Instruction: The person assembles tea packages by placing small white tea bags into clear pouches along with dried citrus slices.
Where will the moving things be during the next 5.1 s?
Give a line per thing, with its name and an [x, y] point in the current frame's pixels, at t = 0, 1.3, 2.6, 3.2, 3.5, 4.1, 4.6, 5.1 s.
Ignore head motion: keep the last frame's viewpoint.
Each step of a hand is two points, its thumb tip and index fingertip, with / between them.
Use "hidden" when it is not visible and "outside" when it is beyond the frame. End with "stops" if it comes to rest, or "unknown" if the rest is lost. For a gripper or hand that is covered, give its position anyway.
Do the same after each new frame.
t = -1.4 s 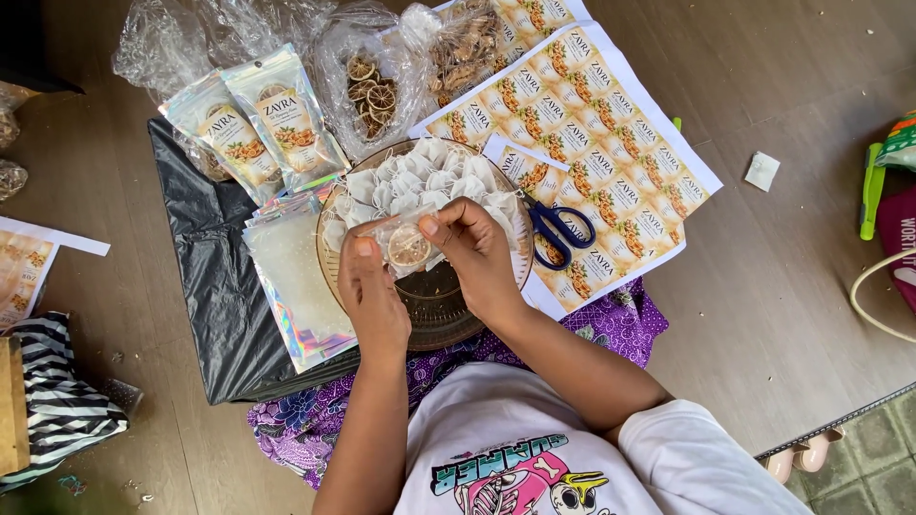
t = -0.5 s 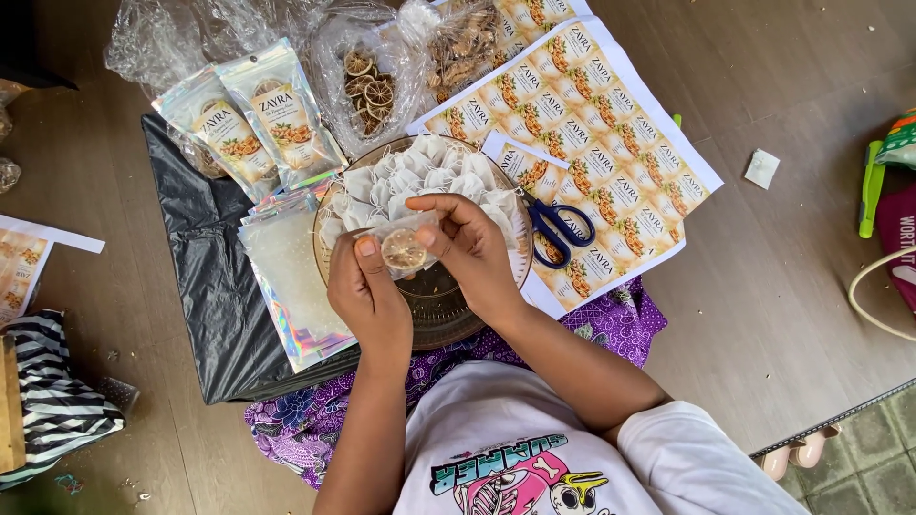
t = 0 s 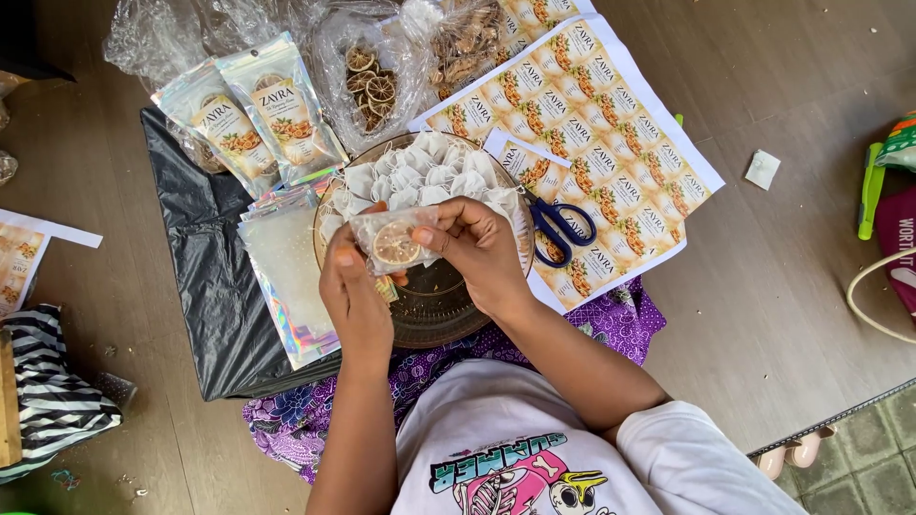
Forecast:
clear pouch with tea bag and citrus slice: [395, 242] [393, 245] [426, 255] [411, 249] [404, 249] [408, 244] [413, 257] [417, 279]
left hand: [340, 247]/[386, 216] [422, 258]/[399, 234] [417, 255]/[392, 219] [375, 246]/[364, 229] [354, 241]/[356, 241] [357, 239]/[349, 221] [362, 242]/[356, 232] [356, 268]/[379, 267]
right hand: [419, 232]/[423, 222] [433, 231]/[429, 240] [444, 191]/[436, 194] [418, 224]/[420, 192] [422, 225]/[423, 197] [426, 217]/[425, 196] [435, 223]/[432, 209] [446, 231]/[444, 233]

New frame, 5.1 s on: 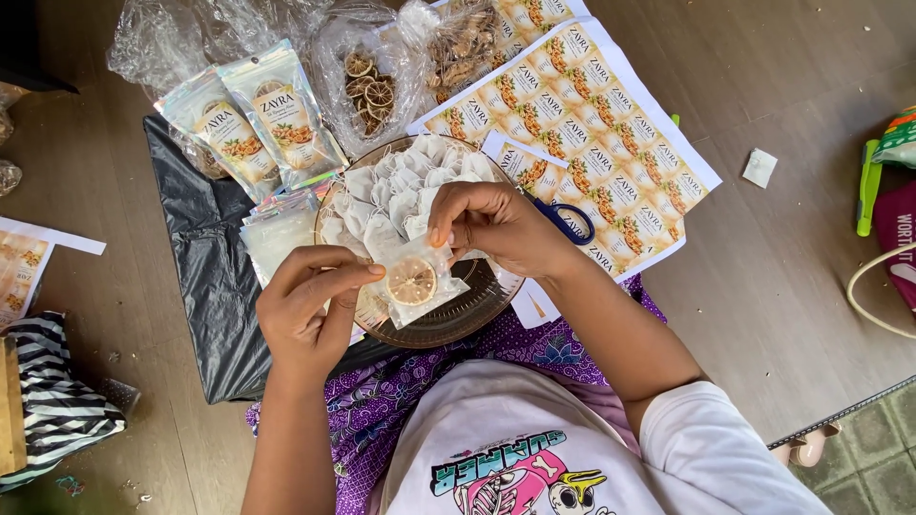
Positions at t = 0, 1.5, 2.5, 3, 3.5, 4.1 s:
clear pouch with tea bag and citrus slice: [414, 279] [400, 251] [396, 244] [377, 228] [400, 244] [398, 246]
left hand: [353, 268]/[375, 267] [357, 253]/[386, 242] [360, 239]/[382, 262] [375, 250]/[361, 222] [361, 245]/[366, 245] [347, 241]/[364, 245]
right hand: [442, 230]/[440, 233] [410, 226]/[416, 237] [409, 217]/[417, 233] [399, 248]/[380, 219] [416, 235]/[424, 228] [418, 232]/[424, 229]

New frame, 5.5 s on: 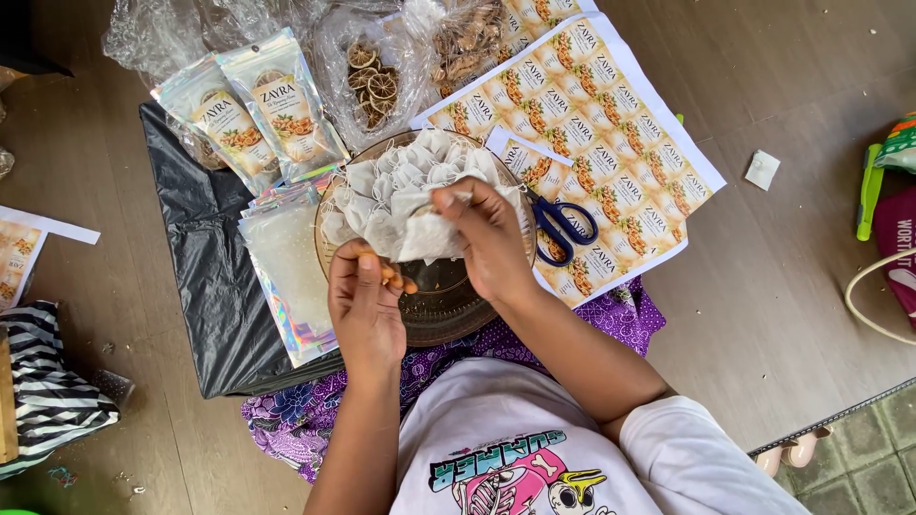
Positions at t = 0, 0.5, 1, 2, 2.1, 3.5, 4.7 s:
clear pouch with tea bag and citrus slice: [426, 229] [402, 240] [386, 244] [415, 261] [415, 261] [397, 238] [387, 242]
left hand: [367, 254]/[371, 252] [360, 252]/[367, 258] [425, 254]/[402, 233] [379, 246]/[389, 270] [379, 248]/[386, 271] [384, 256]/[373, 223] [351, 250]/[355, 252]
right hand: [436, 192]/[431, 198] [420, 211]/[411, 212] [411, 230]/[413, 226] [418, 230]/[413, 236] [417, 230]/[412, 235] [401, 246]/[407, 223] [412, 250]/[411, 227]

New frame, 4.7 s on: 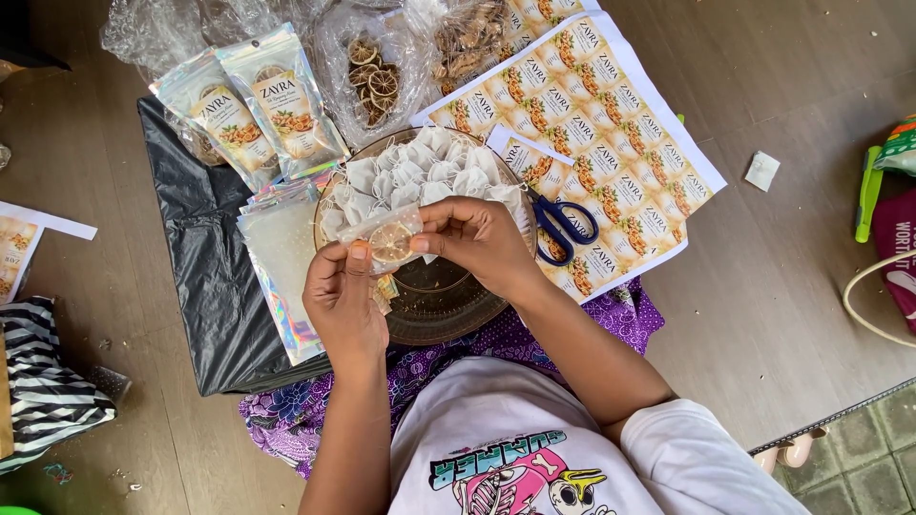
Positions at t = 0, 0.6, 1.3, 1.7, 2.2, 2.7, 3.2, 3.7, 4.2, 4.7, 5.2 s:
clear pouch with tea bag and citrus slice: [391, 239] [403, 232] [402, 237] [411, 239] [418, 242] [415, 244] [415, 242] [404, 238] [410, 225] [418, 230] [442, 277]
left hand: [355, 246]/[358, 249] [366, 250]/[368, 248] [404, 242]/[402, 237] [392, 238]/[399, 240] [386, 246]/[382, 247] [404, 244]/[392, 237] [389, 244]/[375, 250] [374, 242]/[361, 243] [391, 247]/[384, 243] [392, 251]/[384, 246] [375, 248]/[372, 235]
right hand: [416, 248]/[416, 224] [433, 234]/[430, 208] [413, 245]/[421, 236] [433, 223]/[429, 221] [436, 228]/[439, 224] [433, 231]/[435, 226] [436, 224]/[436, 224] [435, 238]/[431, 212] [439, 225]/[438, 201] [433, 234]/[431, 213] [457, 271]/[447, 251]

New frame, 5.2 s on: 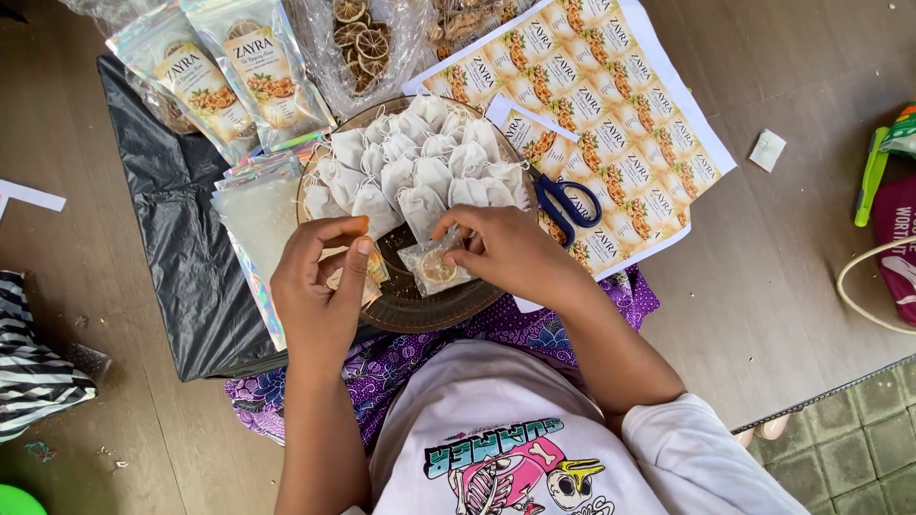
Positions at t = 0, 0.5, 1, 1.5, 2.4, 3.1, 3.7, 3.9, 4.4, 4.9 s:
clear pouch with white dots: hidden hidden hidden [260, 235] [281, 245] [250, 230] [277, 206] [292, 222] [335, 201] [374, 218]
left hand: [364, 234]/[360, 219] [326, 260]/[331, 250] [249, 255]/[218, 263] [241, 254]/[233, 257] [276, 283]/[276, 242] [215, 250]/[282, 248] [234, 252]/[250, 241] [240, 244]/[256, 231] [319, 228]/[307, 184] [357, 221]/[332, 169]
right hand: [452, 257]/[441, 235] [407, 266]/[401, 248] [329, 299]/[323, 280] [332, 290]/[324, 265] [340, 287]/[326, 245] [262, 242]/[280, 242] [295, 183]/[299, 200] [326, 194]/[327, 211] [387, 215]/[383, 212] [392, 227]/[386, 196]

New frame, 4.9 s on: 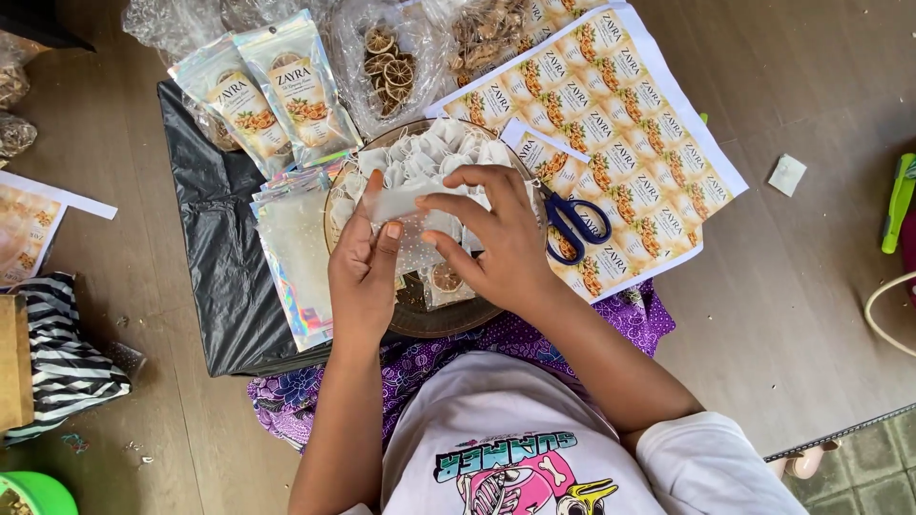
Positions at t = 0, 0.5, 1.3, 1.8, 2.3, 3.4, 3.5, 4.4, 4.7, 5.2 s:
clear pouch with white dots: [408, 222] [413, 228] [426, 224] [424, 226] [400, 218] [377, 217] [379, 217] [416, 206] stops
small white tea bag: [440, 216] [440, 216] [440, 216] [440, 216] [440, 216] [437, 225] [437, 227] [448, 188] [435, 195] [416, 221]
left hand: [391, 225]/[371, 176] [417, 237]/[417, 226] [412, 233]/[413, 249] [417, 233]/[411, 254] [395, 228]/[394, 243] [378, 235]/[383, 246] [381, 236]/[384, 246] [412, 218]/[413, 230] [408, 216]/[412, 224] [409, 218]/[405, 203]
right hand: [425, 230]/[422, 200] [428, 224]/[434, 222] [428, 227]/[437, 222] [444, 209]/[437, 207] [492, 179]/[480, 148] [444, 245]/[442, 209] [445, 243]/[445, 214] [435, 201]/[481, 173] [429, 202]/[452, 177] [435, 201]/[431, 206]

